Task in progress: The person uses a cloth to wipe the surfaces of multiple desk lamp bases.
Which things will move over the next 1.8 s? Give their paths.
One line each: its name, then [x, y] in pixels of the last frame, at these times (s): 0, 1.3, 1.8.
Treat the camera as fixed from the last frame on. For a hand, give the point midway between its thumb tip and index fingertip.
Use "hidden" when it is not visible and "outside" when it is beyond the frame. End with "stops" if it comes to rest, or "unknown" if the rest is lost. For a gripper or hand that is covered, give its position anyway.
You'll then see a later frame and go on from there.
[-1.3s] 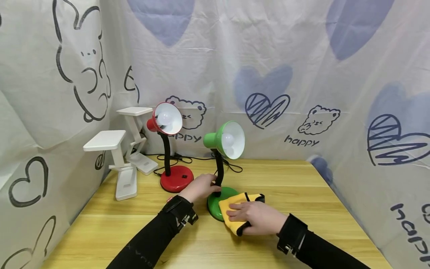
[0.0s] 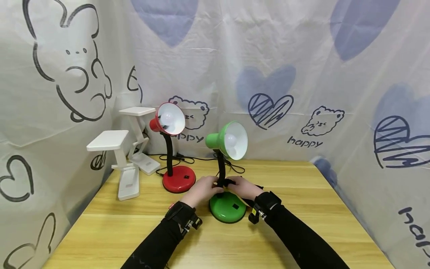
right hand: [222, 184] [232, 216] [257, 189]

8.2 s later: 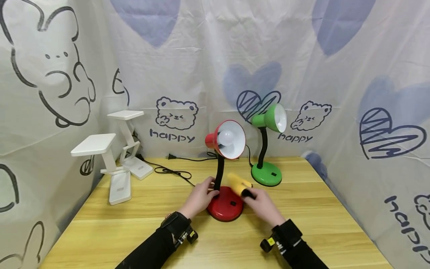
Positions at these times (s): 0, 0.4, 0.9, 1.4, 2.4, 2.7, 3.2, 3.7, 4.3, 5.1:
yellow cloth with black trim: [240, 185] [239, 188] [240, 192] [238, 205] [239, 188] [237, 201] [235, 210] [239, 198] [241, 178] [239, 203]
right hand: [241, 194] [225, 194] [223, 200] [220, 218] [223, 195] [218, 210] [213, 223] [227, 207] [239, 185] [221, 213]

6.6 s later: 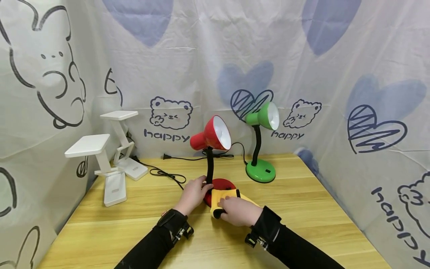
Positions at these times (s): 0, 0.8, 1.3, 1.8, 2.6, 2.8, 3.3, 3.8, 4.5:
yellow cloth with black trim: [230, 197] [225, 177] [230, 182] [232, 199] [225, 176] [225, 176] [231, 191] [228, 190] [226, 176]
right hand: [216, 209] [217, 183] [218, 191] [217, 211] [218, 180] [217, 180] [218, 200] [218, 199] [216, 181]

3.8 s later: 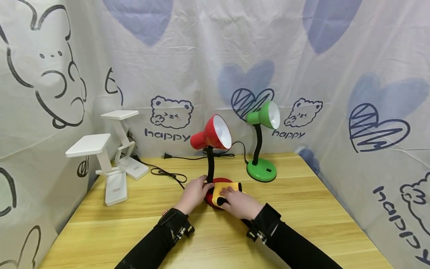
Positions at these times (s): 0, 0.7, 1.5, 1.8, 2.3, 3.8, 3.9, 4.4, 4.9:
yellow cloth with black trim: [229, 190] [226, 175] [235, 198] [231, 190] [227, 175] [228, 189] [228, 189] [220, 181] [228, 183]
right hand: [219, 199] [217, 181] [219, 209] [219, 198] [218, 181] [222, 187] [223, 184] [211, 179] [221, 180]

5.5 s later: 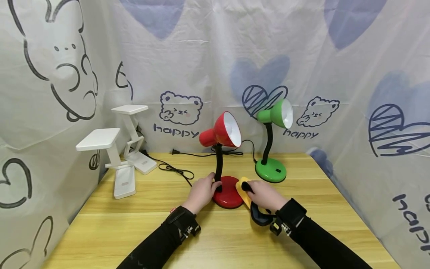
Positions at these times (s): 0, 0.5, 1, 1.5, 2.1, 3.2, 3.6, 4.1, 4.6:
yellow cloth with black trim: [249, 198] [236, 184] [233, 171] [235, 182] [245, 206] [238, 178] [251, 197] [244, 197] [241, 181]
right hand: [246, 192] [228, 178] [217, 180] [230, 179] [242, 199] [226, 184] [239, 196] [237, 191] [232, 184]

